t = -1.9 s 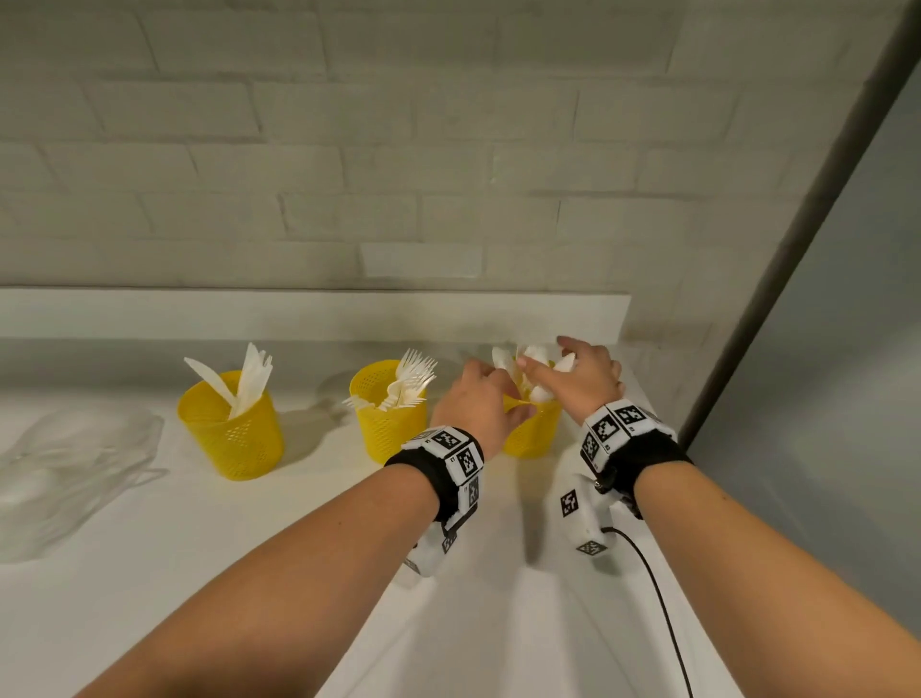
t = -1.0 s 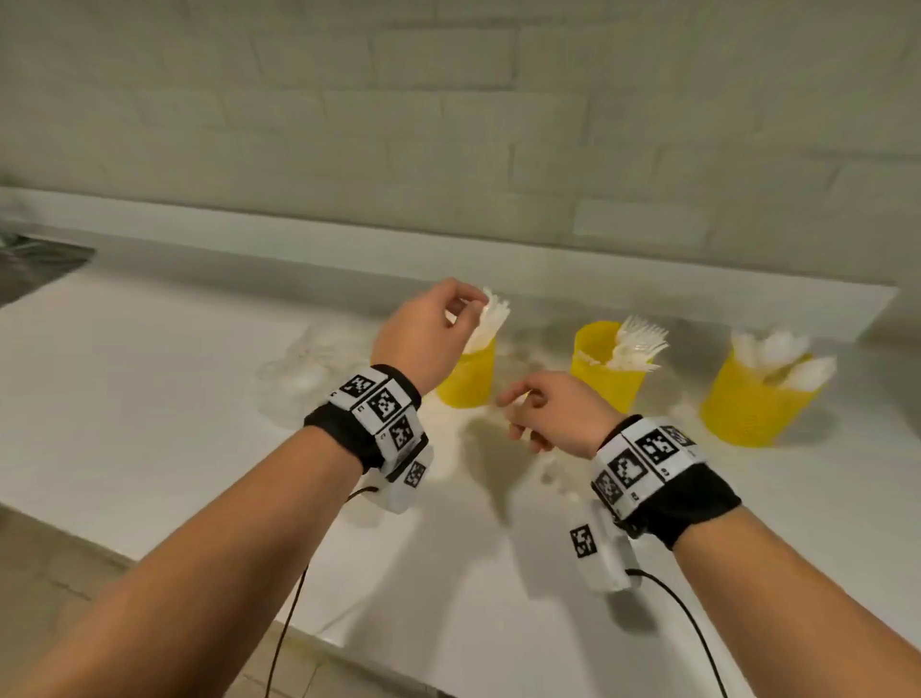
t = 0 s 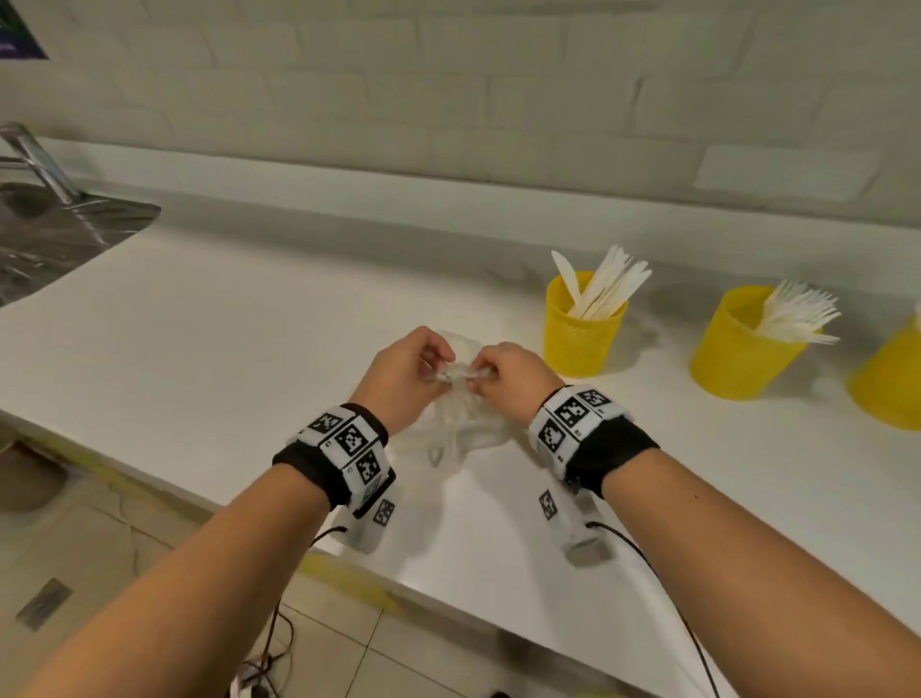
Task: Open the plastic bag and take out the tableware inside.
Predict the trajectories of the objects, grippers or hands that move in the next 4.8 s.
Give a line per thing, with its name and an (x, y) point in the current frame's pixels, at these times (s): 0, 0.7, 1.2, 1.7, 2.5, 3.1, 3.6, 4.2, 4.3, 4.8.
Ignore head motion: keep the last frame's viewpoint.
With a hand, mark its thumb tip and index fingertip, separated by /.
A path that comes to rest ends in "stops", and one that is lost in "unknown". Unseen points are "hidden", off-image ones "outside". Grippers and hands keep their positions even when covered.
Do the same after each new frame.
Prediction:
clear plastic bag: (458, 414) (624, 467) (632, 471) (629, 465) (634, 462) (638, 457) (636, 456) (641, 446) (653, 437) (623, 424)
left hand: (447, 382)/(449, 360) (666, 411)/(657, 400) (668, 431)/(662, 409) (676, 400)/(675, 399) (664, 396)/(669, 399) (657, 376)/(657, 380) (658, 410)/(629, 371) (638, 386)/(624, 387) (621, 365)/(610, 368) (615, 335)/(633, 307)
right hand: (469, 380)/(470, 371) (670, 411)/(670, 404) (686, 453)/(698, 448) (685, 412)/(689, 415) (688, 413)/(695, 415) (759, 356)/(780, 416) (731, 434)/(736, 443) (750, 418)/(756, 422) (818, 413)/(809, 424) (682, 376)/(668, 389)

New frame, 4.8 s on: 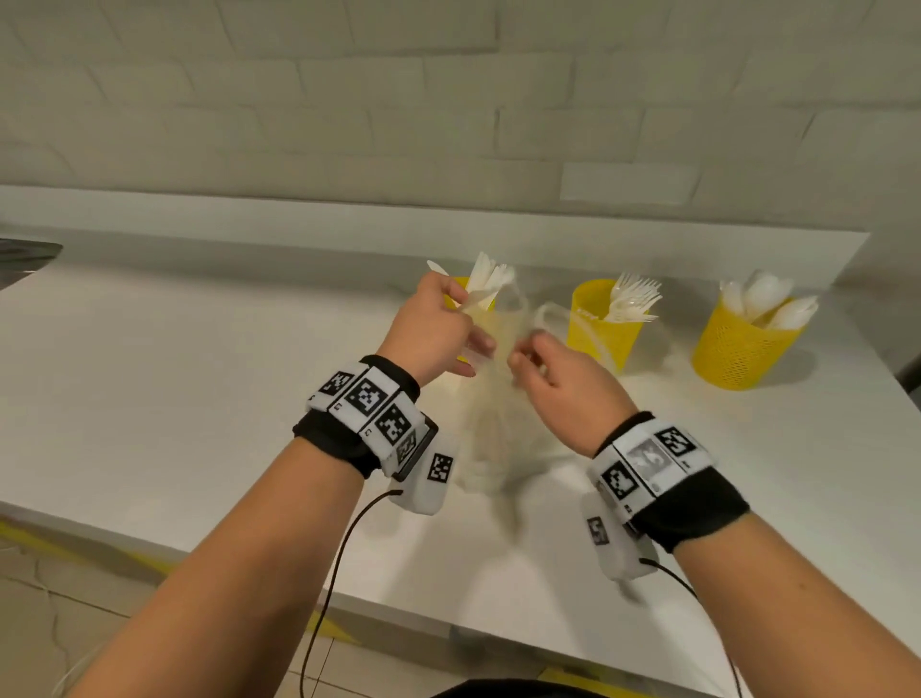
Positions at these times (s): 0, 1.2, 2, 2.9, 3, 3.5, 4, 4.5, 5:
clear plastic bag: (504, 410) (531, 434) (523, 432) (521, 438) (518, 438) (524, 434) (525, 439) (527, 453) (528, 451)
left hand: (459, 327)/(466, 301) (454, 387)/(443, 384) (436, 390)/(444, 359) (442, 471)/(456, 373) (442, 473)/(456, 374) (436, 443)/(461, 367) (445, 449)/(464, 391) (439, 447)/(454, 395) (444, 438)/(458, 382)
right hand: (514, 356)/(511, 369) (636, 418)/(643, 387) (593, 434)/(607, 422) (584, 481)/(572, 410) (561, 462)/(560, 421) (493, 461)/(515, 406) (504, 461)/(525, 408) (519, 446)/(530, 411) (515, 450)/(530, 409)

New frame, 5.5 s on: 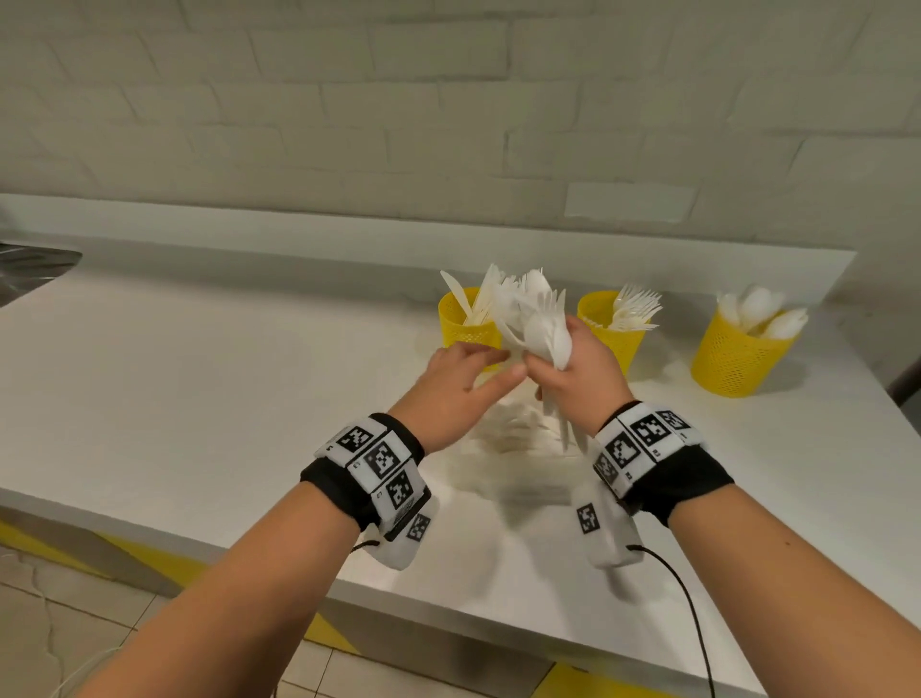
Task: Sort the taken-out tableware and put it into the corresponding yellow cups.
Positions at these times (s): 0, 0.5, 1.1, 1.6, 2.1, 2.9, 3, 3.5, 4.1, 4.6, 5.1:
bunch of white plastic cutlery: (538, 328) (522, 304) (515, 285) (515, 277) (501, 273) (460, 291) (457, 290) (456, 293) (455, 290) (422, 271) (412, 265)
white plastic knives: hidden hidden hidden hidden hidden hidden hidden hidden (470, 211) (544, 97) (477, 293)
left hand: (526, 370)/(517, 358) (556, 306)/(561, 293) (546, 282)/(544, 283) (556, 291)/(546, 267) (539, 276)/(538, 276) (503, 323)/(507, 310) (498, 321)/(501, 310) (489, 328)/(494, 309) (485, 314)/(485, 307) (457, 286)/(455, 287) (445, 271)/(454, 275)
right hand: (520, 359)/(529, 334) (510, 347)/(499, 340) (503, 354)/(511, 346) (501, 356)/(510, 357) (494, 374)/(504, 362) (467, 239)/(448, 217) (459, 238)/(447, 219) (458, 250)/(440, 229) (446, 236)/(436, 238) (569, 68)/(543, 86) (473, 244)/(492, 209)

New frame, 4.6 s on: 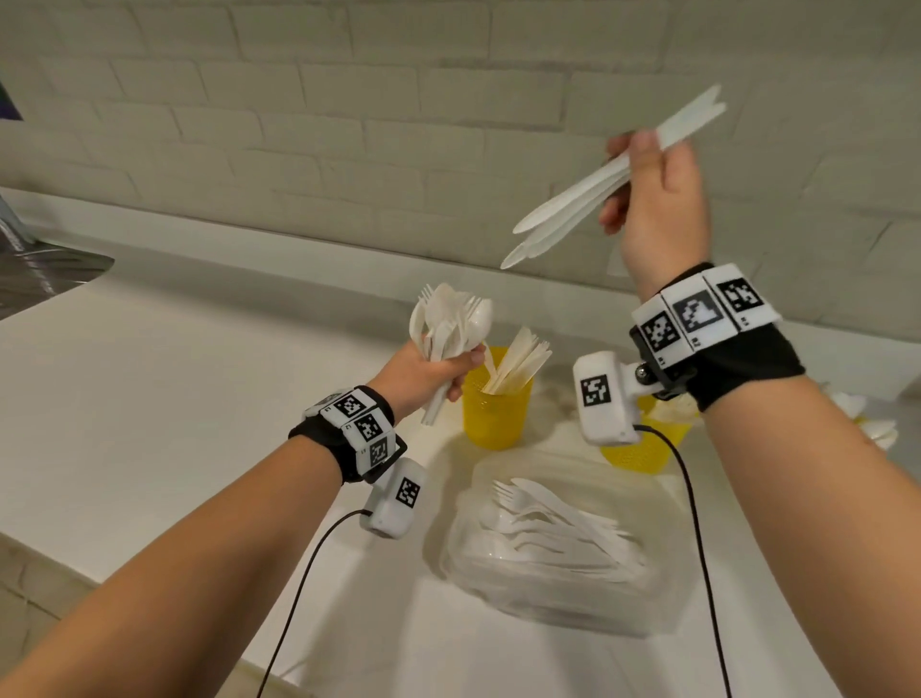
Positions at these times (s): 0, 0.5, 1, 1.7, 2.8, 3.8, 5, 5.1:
bunch of white plastic cutlery: (446, 334) (436, 328) (460, 330) (473, 336) (489, 345) (477, 318) (518, 322) (521, 322)
white plastic knives: (616, 177) (509, 359) stops
white plastic forks: hidden hidden hidden hidden hidden (569, 305) (673, 217) (644, 237)
left hand: (483, 355)/(481, 355) (472, 338)/(482, 343) (499, 345)/(503, 353) (512, 354)/(522, 342) (516, 371)/(521, 367) (517, 326)/(528, 334) (555, 338)/(547, 356) (560, 337)/(554, 354)
right hand: (641, 137)/(609, 154) (507, 309)/(531, 271) (505, 298)/(500, 276) (496, 301)/(500, 309) (544, 306)/(546, 310) (562, 294)/(554, 298) (656, 201)/(655, 206) (597, 234)/(618, 215)

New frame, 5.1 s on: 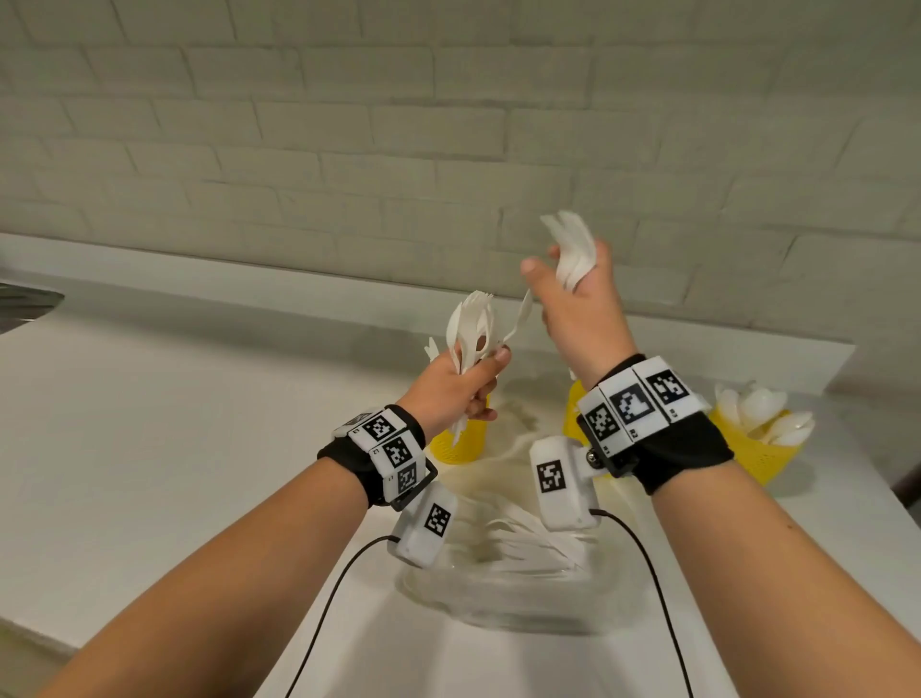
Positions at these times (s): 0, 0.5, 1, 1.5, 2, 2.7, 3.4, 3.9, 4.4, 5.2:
bunch of white plastic cutlery: (471, 338) (482, 347) (483, 323) (515, 302) (547, 302) (537, 299) (565, 335) (568, 347) (567, 347) (723, 350)
white plastic forks: (571, 256) (535, 301) (571, 287) (588, 318) (668, 324) (648, 367) (664, 336) (627, 379) (622, 399) (622, 399)
left hand: (507, 351)/(503, 367) (517, 367)/(511, 376) (499, 330)/(505, 357) (531, 320)/(549, 332) (563, 319)/(563, 319) (566, 319)/(553, 331) (579, 388)/(566, 380) (581, 400)/(569, 396) (579, 400)/(569, 397) (733, 432)/(731, 410)
right hand: (530, 255)/(548, 237) (501, 324)/(508, 313) (528, 302)/(529, 304) (533, 323)/(543, 340) (636, 322)/(634, 343) (618, 380)/(612, 369) (615, 324)/(623, 358) (598, 370)/(616, 366) (607, 379)/(601, 362) (692, 348)/(694, 388)

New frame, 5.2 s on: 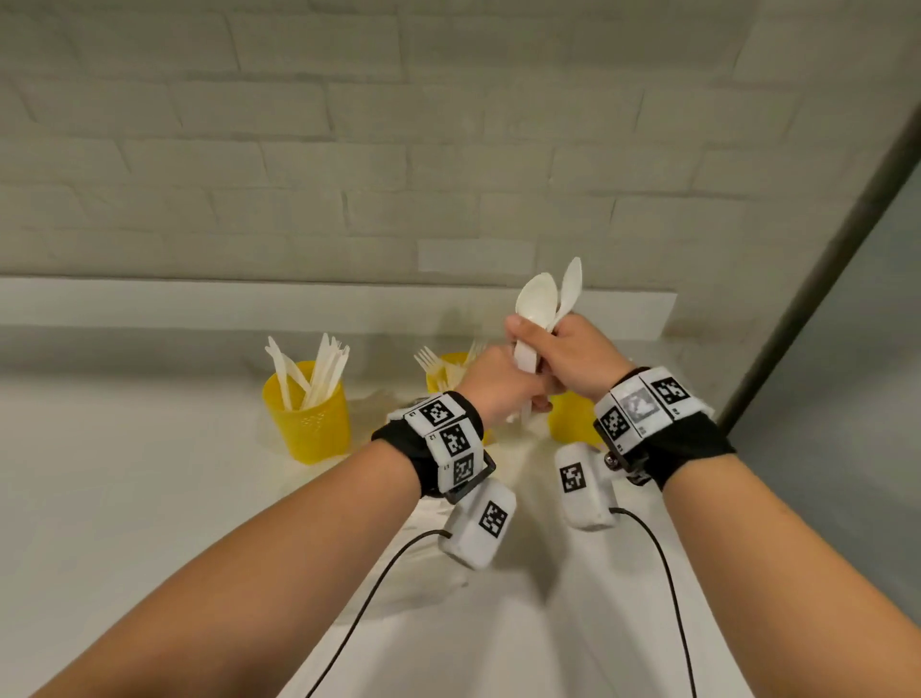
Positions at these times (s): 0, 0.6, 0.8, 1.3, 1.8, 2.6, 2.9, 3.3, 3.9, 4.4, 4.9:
clear plastic bag: (410, 564) (410, 564) (410, 564) (410, 564) (398, 530) (376, 543) (359, 553) stops
bunch of white plastic cutlery: (541, 314) (619, 354) (593, 365) stops
bunch of white plastic cutlery: (380, 528) (380, 528) (380, 528) (380, 528) (380, 528) (318, 549) (340, 512) (319, 395) (300, 356) (293, 353) (271, 333)
left hand: (554, 388)/(554, 369) (603, 394)/(578, 384) (607, 394)/(578, 384) (548, 405)/(554, 398) (301, 528)/(334, 489) (298, 574)/(297, 477) (298, 552)/(292, 485) (363, 479)/(360, 422) (351, 402)/(351, 371) (367, 389)/(355, 380) (334, 367)/(338, 382)
right hand: (507, 316)/(515, 354) (589, 350)/(605, 347) (615, 343)/(630, 311) (603, 370)/(580, 359) (430, 541)/(411, 489) (351, 576)/(372, 524) (349, 529)/(369, 493) (320, 386)/(314, 414) (275, 370)/(300, 379) (324, 307)/(362, 297) (343, 325)/(314, 326)

